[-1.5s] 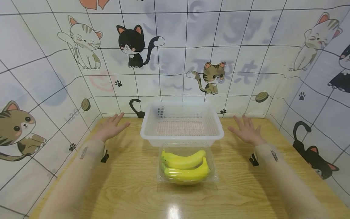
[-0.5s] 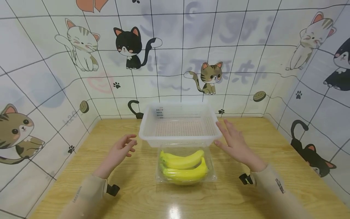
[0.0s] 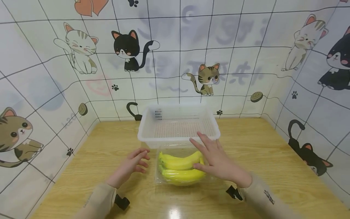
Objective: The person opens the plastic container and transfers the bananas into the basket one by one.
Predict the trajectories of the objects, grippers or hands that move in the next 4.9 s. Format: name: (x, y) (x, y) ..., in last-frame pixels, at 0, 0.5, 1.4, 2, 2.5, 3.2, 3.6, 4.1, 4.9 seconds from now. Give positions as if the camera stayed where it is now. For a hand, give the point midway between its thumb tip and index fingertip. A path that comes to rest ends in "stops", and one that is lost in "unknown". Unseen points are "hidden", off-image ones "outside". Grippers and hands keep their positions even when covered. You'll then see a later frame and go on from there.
left hand: (150, 152) (157, 159) (159, 162) (159, 163) stops
right hand: (194, 153) (173, 166) (167, 171) (166, 171) (166, 171) (164, 170) (165, 171) stops

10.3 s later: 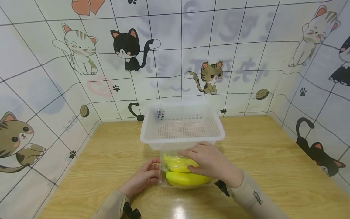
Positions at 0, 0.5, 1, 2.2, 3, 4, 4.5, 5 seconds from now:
clear plastic clamshell container: (189, 166) (189, 166) (189, 167) (189, 167) (190, 168) (191, 171) (190, 174) (188, 174)
pale yellow banana: (184, 164) (184, 164) (184, 164) (184, 164) (184, 164) (190, 172) (189, 180) (184, 185)
left hand: (163, 168) (163, 168) (163, 168) (163, 170) (166, 171) (165, 175) (163, 175) (160, 173)
right hand: (186, 161) (188, 163) (189, 161) (194, 156) (195, 155) (201, 148) (205, 144) (210, 138)

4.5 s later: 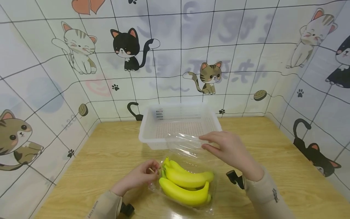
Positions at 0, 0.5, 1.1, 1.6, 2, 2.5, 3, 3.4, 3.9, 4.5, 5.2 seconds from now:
clear plastic clamshell container: (188, 173) (186, 173) (191, 175) (192, 178) (192, 180) (191, 180) (190, 180) (189, 181) (188, 180) stops
pale yellow banana: (187, 179) (181, 184) (177, 192) (171, 193) (168, 191) (167, 188) (166, 182) stops
left hand: (161, 174) (159, 172) (159, 166) (160, 161) (161, 158) (162, 156) (162, 155) (162, 154) (160, 153) (156, 153) (154, 152)
right hand: (203, 143) (209, 138) (223, 145) (230, 157) (234, 166) (234, 172) (234, 175) (233, 177) (230, 178) (228, 177) (227, 175)

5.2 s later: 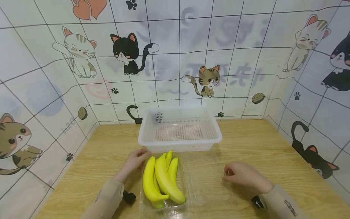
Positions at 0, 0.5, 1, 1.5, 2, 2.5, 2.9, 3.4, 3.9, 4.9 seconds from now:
left hand: (153, 154) (150, 160) stops
right hand: (226, 178) (216, 164) (185, 162) (170, 174) (168, 177) (168, 180) (168, 180) (168, 180) (166, 179) (165, 179)

